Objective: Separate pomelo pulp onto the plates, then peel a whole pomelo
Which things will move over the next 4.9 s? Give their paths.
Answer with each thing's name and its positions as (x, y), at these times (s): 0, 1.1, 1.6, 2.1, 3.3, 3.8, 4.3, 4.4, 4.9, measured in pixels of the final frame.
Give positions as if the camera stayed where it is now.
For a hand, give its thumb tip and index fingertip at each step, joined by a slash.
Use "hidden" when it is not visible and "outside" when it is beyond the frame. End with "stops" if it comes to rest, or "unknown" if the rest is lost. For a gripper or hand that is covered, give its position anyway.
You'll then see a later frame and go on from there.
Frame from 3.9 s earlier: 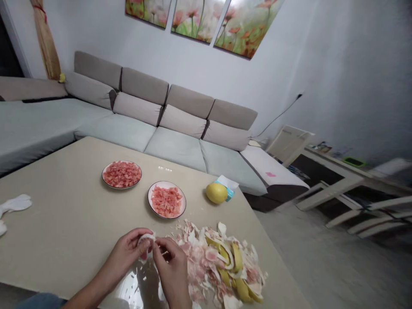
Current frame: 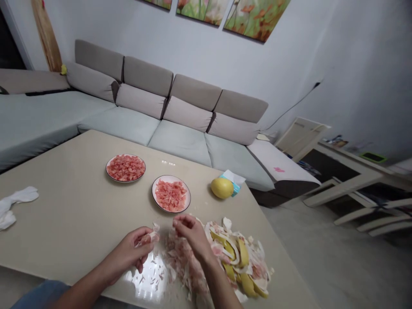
pink pomelo segment with white membrane: (149, 239) (150, 244) (148, 243) (153, 232) (156, 236) (160, 241) (147, 225) (152, 226) (151, 235)
left hand: (159, 241)/(156, 242) (160, 236)/(154, 246) (159, 237)/(154, 245) (156, 234)/(156, 234) (159, 237)/(158, 238) (162, 239)/(164, 243) (152, 228)/(152, 225) (151, 228)/(153, 223) (151, 228)/(149, 230)
right hand: (175, 219)/(174, 221) (187, 188)/(183, 184) (177, 187)/(178, 184) (171, 210)/(167, 211) (178, 249)/(178, 256) (171, 250)/(166, 249) (206, 240)/(204, 237) (203, 240)/(199, 235) (159, 251)/(160, 239)

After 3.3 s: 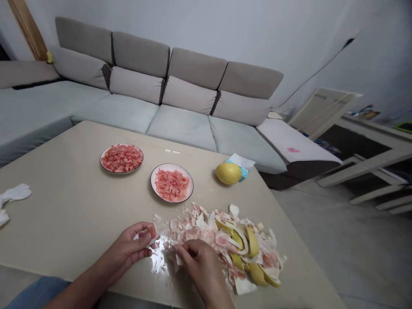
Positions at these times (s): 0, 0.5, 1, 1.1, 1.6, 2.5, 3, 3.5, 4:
pink pomelo segment with white membrane: (151, 232) (156, 237) (142, 220) (147, 221) (146, 231) (145, 232) (153, 253) (152, 244) (155, 252)
left hand: (154, 233)/(155, 234) (157, 236)/(161, 239) (146, 223)/(148, 219) (146, 223)/(148, 217) (145, 223)/(143, 226) (148, 229)/(146, 238) (156, 251)/(156, 259) (157, 252)/(157, 253) (159, 260)/(160, 252)
right hand: (178, 244)/(178, 251) (169, 247)/(163, 246) (209, 234)/(207, 230) (206, 233)/(202, 228) (156, 247)/(157, 234) (158, 242)/(157, 252) (188, 238)/(189, 249) (215, 245)/(214, 254) (169, 254)/(164, 246)

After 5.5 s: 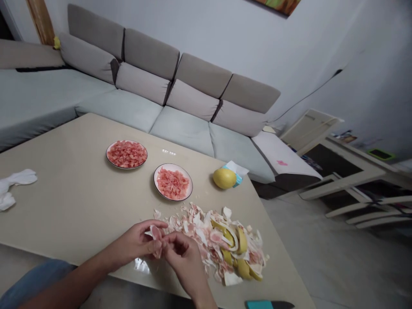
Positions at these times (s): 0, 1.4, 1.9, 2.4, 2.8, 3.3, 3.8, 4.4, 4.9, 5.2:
pink pomelo segment with white membrane: (156, 238) (150, 231) (148, 230) (146, 243) (139, 252) (133, 254) (162, 209) (177, 223) (169, 225) (167, 227)
left hand: (162, 241)/(168, 229) (161, 238)/(160, 231) (157, 233)/(156, 228) (165, 242)/(158, 241) (163, 237)/(161, 246) (159, 233)/(166, 243) (182, 197)/(172, 205) (182, 214)/(180, 213) (176, 224)/(175, 219) (176, 234)/(174, 228)
right hand: (160, 239)/(160, 248) (164, 235)/(164, 236) (188, 230)/(187, 230) (168, 230)/(169, 228) (164, 231)/(164, 231) (180, 231)/(177, 226) (206, 232)/(203, 228) (184, 235)/(185, 220) (175, 231)/(173, 222) (175, 234)/(176, 226)

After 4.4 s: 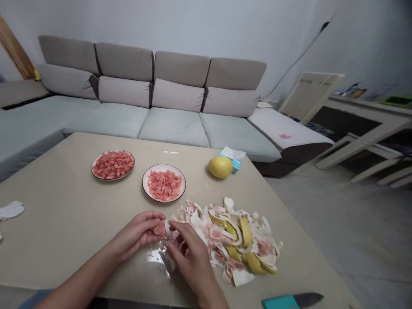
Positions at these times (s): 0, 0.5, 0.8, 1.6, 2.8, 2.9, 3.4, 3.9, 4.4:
pink pomelo segment with white membrane: (160, 228) (149, 233) (149, 235) (144, 234) (144, 236) (145, 236) (142, 233) (147, 245) (150, 242)
left hand: (163, 217)/(164, 217) (154, 230)/(158, 225) (158, 241)/(157, 235) (156, 240)/(156, 234) (156, 240)/(156, 237) (156, 240)/(156, 237) (153, 237)/(154, 234) (157, 234)/(157, 244) (161, 243)/(160, 242)
right hand: (170, 240)/(170, 223) (156, 238)/(153, 228) (157, 242)/(158, 233) (163, 236)/(161, 237) (166, 235)/(167, 230) (166, 235)/(167, 230) (172, 230)/(173, 226) (166, 234)/(166, 229) (159, 239)/(159, 239)

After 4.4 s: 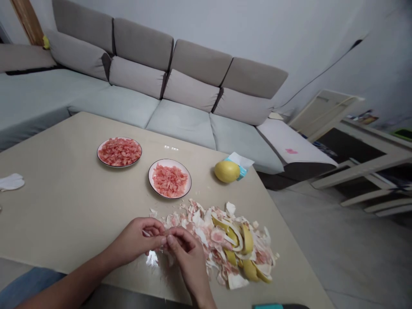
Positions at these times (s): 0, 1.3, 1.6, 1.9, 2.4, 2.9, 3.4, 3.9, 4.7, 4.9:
pink pomelo segment with white membrane: (156, 236) (158, 237) (160, 240) (160, 237) (157, 235) (146, 218) (157, 189) (167, 169) (163, 231) (162, 232)
left hand: (168, 239)/(165, 238) (169, 237)/(167, 240) (169, 233)/(167, 239) (167, 225)/(166, 234) (165, 223)/(164, 232) (151, 205)/(151, 209) (167, 187)/(166, 191) (179, 168)/(177, 171) (166, 237)/(163, 226) (165, 238)/(165, 227)
right hand: (168, 236)/(165, 235) (166, 234)/(164, 232) (169, 234)/(165, 232) (172, 232)/(170, 231) (168, 231)/(169, 229) (178, 190)/(175, 184) (170, 224)/(165, 224) (178, 224)/(172, 222) (170, 236)/(166, 231) (170, 237)/(165, 234)

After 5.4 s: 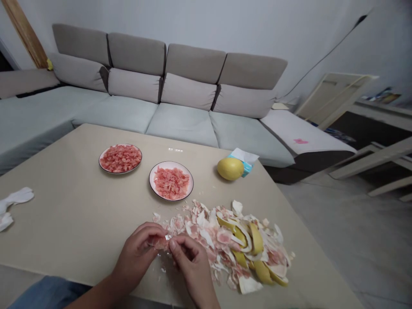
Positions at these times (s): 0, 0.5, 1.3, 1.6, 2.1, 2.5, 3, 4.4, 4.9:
pink pomelo segment with white membrane: (160, 243) (159, 243) (157, 242) (153, 243) (152, 241) (163, 187) (171, 216) (168, 238) (166, 242)
left hand: (164, 243)/(166, 238) (164, 245)/(165, 231) (161, 236)/(163, 239) (162, 242)/(162, 239) (162, 240)/(163, 241) (174, 191)/(174, 187) (175, 222)/(176, 204) (172, 243)/(171, 226) (168, 246)/(172, 230)
right hand: (170, 240)/(167, 250) (168, 242)/(163, 249) (174, 245)/(169, 244) (166, 246)/(163, 241) (175, 234)/(174, 247) (185, 229)/(179, 226) (187, 229)/(184, 224) (171, 241)/(170, 245) (179, 239)/(177, 247)

